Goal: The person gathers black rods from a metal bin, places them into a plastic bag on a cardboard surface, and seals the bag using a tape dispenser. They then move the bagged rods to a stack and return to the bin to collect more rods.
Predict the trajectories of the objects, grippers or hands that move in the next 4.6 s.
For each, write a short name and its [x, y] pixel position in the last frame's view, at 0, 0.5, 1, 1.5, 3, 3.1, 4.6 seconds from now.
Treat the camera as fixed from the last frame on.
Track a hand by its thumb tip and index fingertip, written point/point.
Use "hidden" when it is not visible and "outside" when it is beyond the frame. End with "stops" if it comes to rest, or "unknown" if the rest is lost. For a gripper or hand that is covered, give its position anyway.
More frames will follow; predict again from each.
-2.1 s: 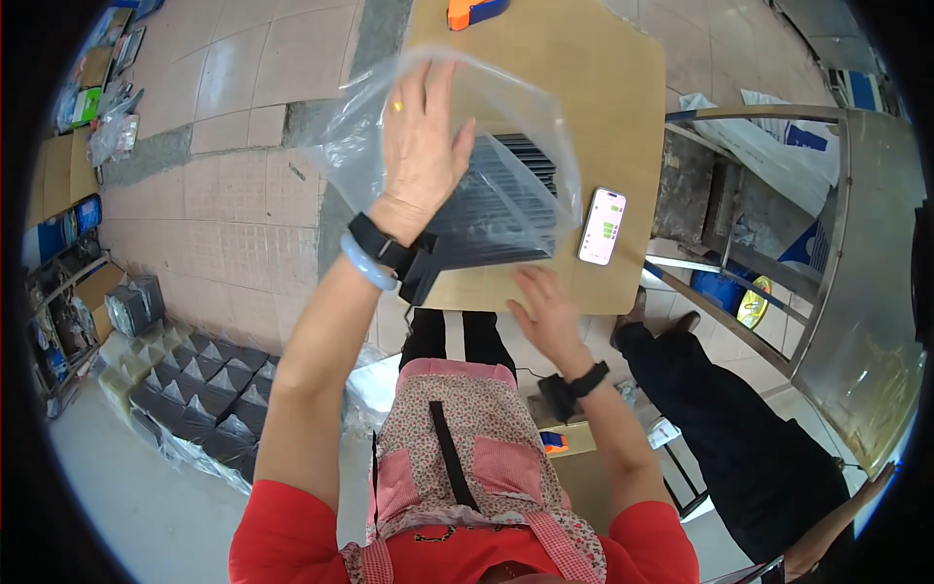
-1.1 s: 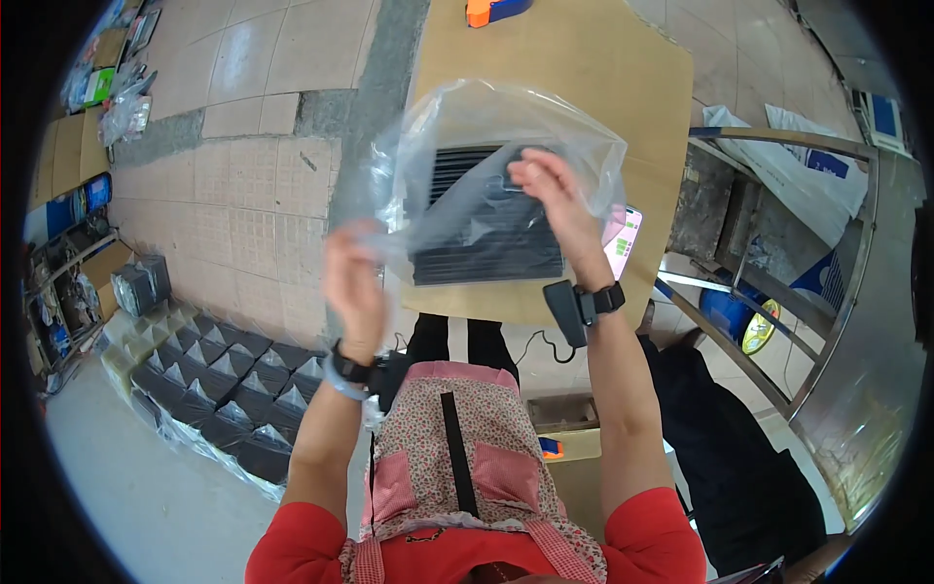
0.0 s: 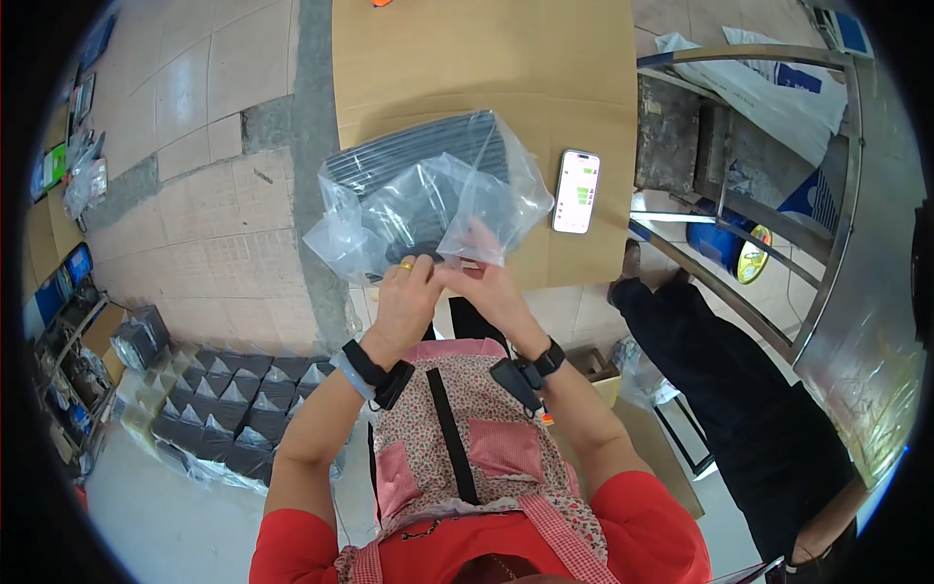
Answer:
left hand: [433, 284]/[445, 259] [396, 319]/[395, 297] [418, 277]/[420, 249] [440, 288]/[455, 258] [410, 202]/[380, 159] [406, 197]/[376, 155] [451, 227]/[422, 153]
right hand: [455, 264]/[457, 230] [477, 264]/[471, 253] [452, 283]/[443, 252] [402, 202]/[391, 166] [452, 257]/[438, 267] [458, 259]/[441, 274] [462, 266]/[462, 274]

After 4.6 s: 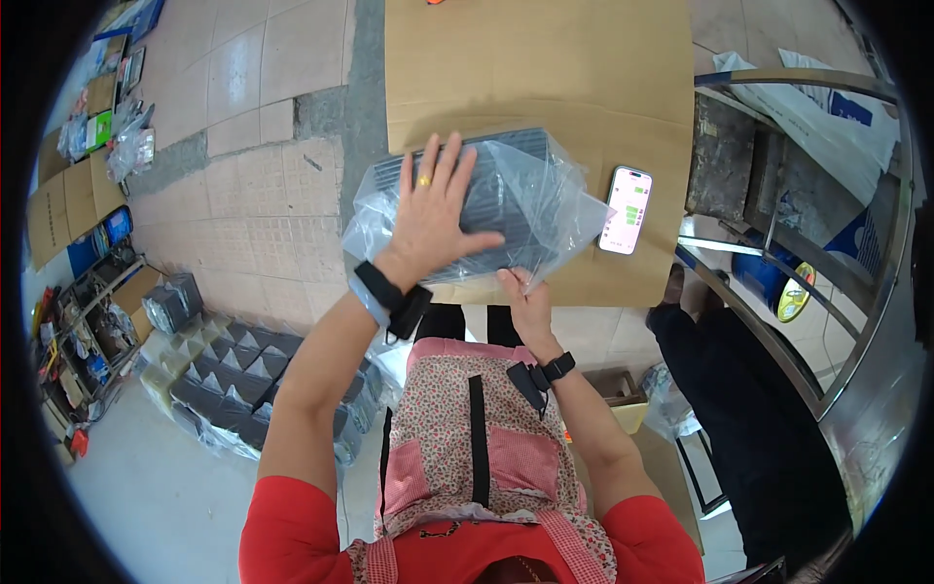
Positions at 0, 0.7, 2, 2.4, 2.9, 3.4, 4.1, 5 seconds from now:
orange and blue tape dispenser: [435, 1] [435, 1] [501, 266] [476, 274] [482, 278] [488, 315] [493, 292] [497, 295]
left hand: [495, 234]/[472, 155] [498, 290]/[507, 219] [478, 272]/[479, 206] [466, 219]/[474, 211] [455, 183]/[457, 187] [446, 127]/[443, 119] [430, 289]/[462, 263] [447, 280]/[478, 273]
right hand: [503, 274]/[502, 282] [523, 161]/[525, 140] [482, 309]/[500, 277] [465, 317]/[481, 281] [471, 324]/[487, 291] [478, 349]/[490, 325] [486, 320]/[496, 301] [486, 306]/[501, 303]

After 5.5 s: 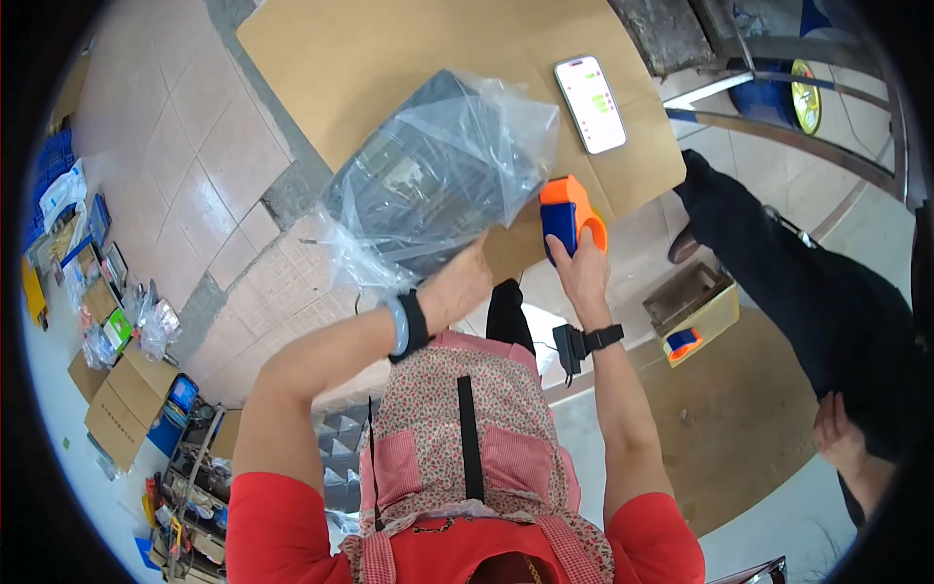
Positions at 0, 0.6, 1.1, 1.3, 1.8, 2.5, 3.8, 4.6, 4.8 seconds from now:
stack of black rods in a clear plastic bag: [430, 178] [409, 190] [377, 189] [382, 189] [392, 191] [396, 190] [384, 179] [384, 179] [392, 183]
orange and blue tape dispenser: [569, 218] [546, 185] [546, 185] [546, 185] [571, 179] [333, 198] [347, 224] [323, 219] [340, 217]
left hand: [480, 293]/[488, 270] [357, 257]/[351, 240] [386, 231]/[337, 200] [392, 220]/[349, 195] [392, 225]/[369, 202] [392, 263]/[386, 243] [283, 196]/[291, 196] [442, 260]/[467, 236] [427, 272]/[443, 236]
right hand: [551, 246]/[575, 245] [482, 197]/[501, 151] [405, 264]/[402, 216] [421, 265]/[405, 227] [557, 216]/[573, 192] [370, 241]/[372, 197] [383, 263]/[390, 223] [345, 237]/[353, 204] [369, 246]/[389, 209]

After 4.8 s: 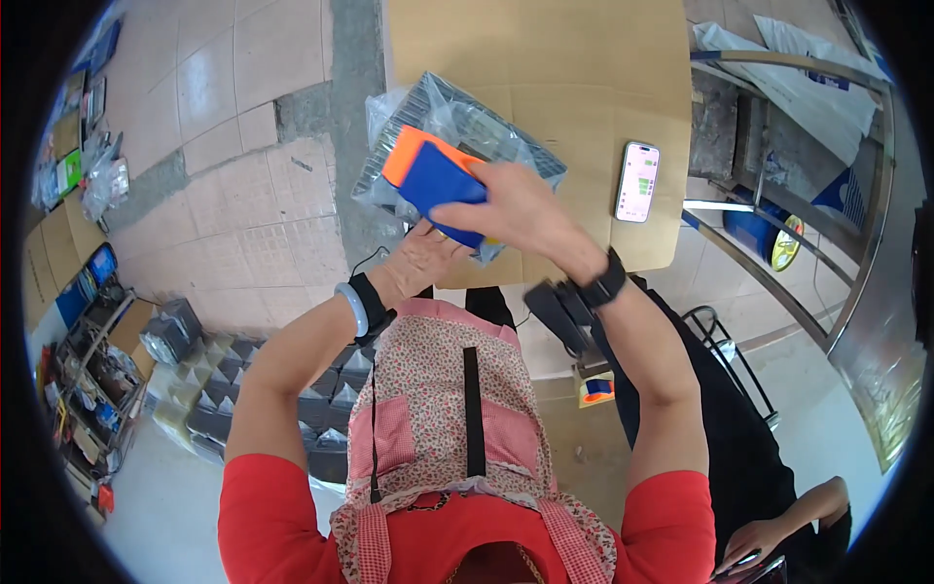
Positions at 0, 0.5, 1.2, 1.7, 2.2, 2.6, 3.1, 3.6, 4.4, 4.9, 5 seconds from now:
stack of black rods in a clear plastic bag: [460, 164] [461, 167] [458, 167] [459, 167] [487, 195] [492, 196] [459, 321] [339, 359] [164, 398] [147, 389] [142, 388]
orange and blue tape dispenser: [436, 182] [607, 287] [563, 224] [593, 210] stops
left hand: [448, 254]/[479, 230] [441, 244]/[478, 220] [443, 248]/[477, 224] [384, 101]/[394, 102] [382, 122]/[391, 122] [400, 157]/[424, 163] [347, 330]/[378, 304] [278, 428]/[305, 391] [184, 442]/[177, 417] [165, 409]/[156, 396] [162, 400]/[153, 389]
right hand: [453, 222]/[470, 193] [608, 311]/[611, 296] [550, 237]/[574, 241] [565, 207]/[576, 193] [594, 203]/[567, 191] [582, 232]/[564, 228] [556, 271]/[525, 277] [351, 293]/[351, 310] [130, 352]/[149, 364] [122, 375]/[133, 374] [120, 382]/[130, 379]

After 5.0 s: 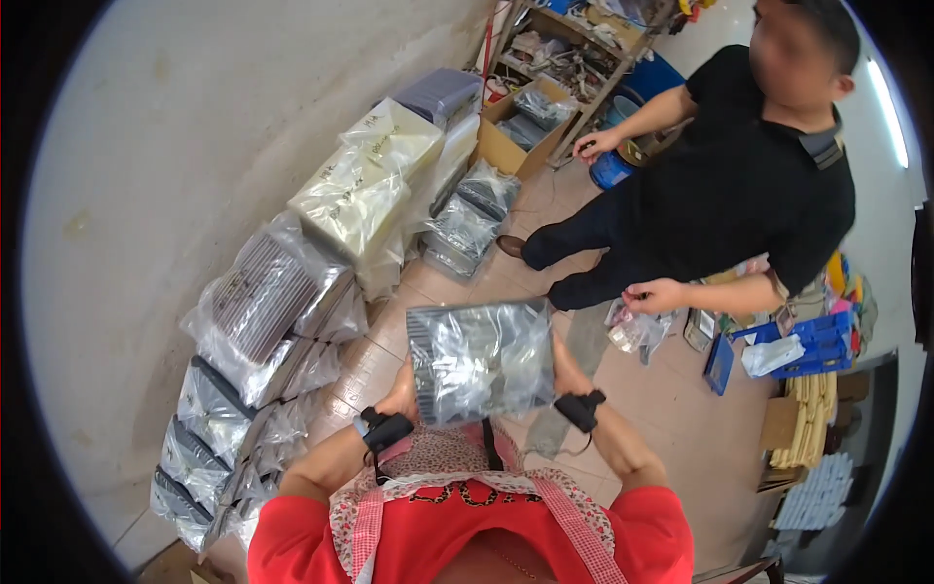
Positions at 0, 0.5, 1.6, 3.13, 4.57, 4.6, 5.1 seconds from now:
stack of black rods in a clear plastic bag: [482, 361] [485, 195] [463, 218] hidden hidden hidden hidden
empty clear plastic bag: hidden hidden hidden [259, 578] [263, 531] stops
left hand: [424, 345]/[453, 359] [460, 232]/[474, 216] [472, 481]/[475, 478] outside outside stops
right hand: [548, 319]/[520, 324] [507, 155]/[503, 169] [487, 327]/[493, 328] [287, 546]/[286, 534] [275, 539]/[257, 529] [274, 538]/[256, 528] [291, 549]/[275, 545]

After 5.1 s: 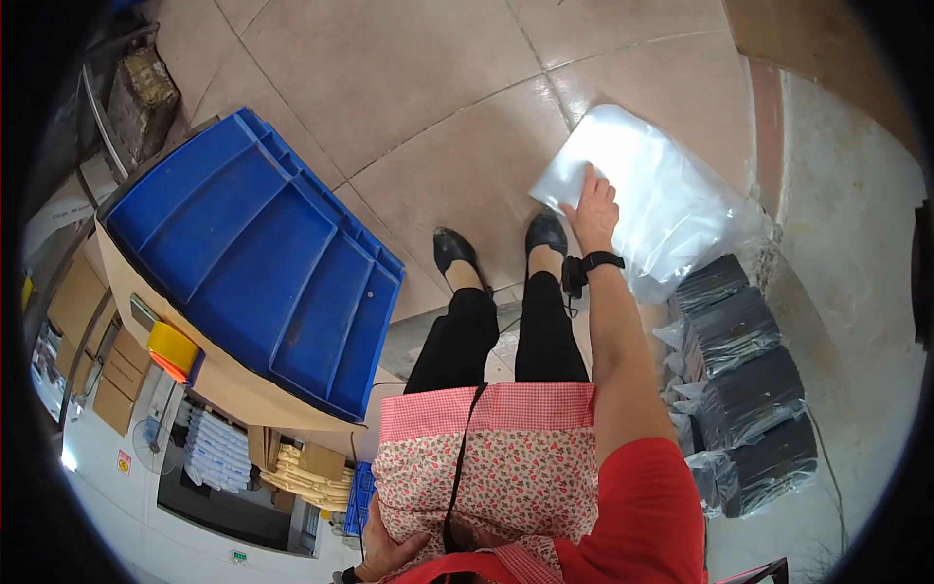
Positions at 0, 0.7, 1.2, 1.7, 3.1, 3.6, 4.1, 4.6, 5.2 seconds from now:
empty clear plastic bag: [630, 190] [679, 217] outside hidden hidden hidden hidden hidden hidden
left hand: [428, 540]/[380, 491] [447, 529]/[408, 486] outside unknown
right hand: [566, 205]/[590, 169] [695, 237]/[700, 243] outside unknown

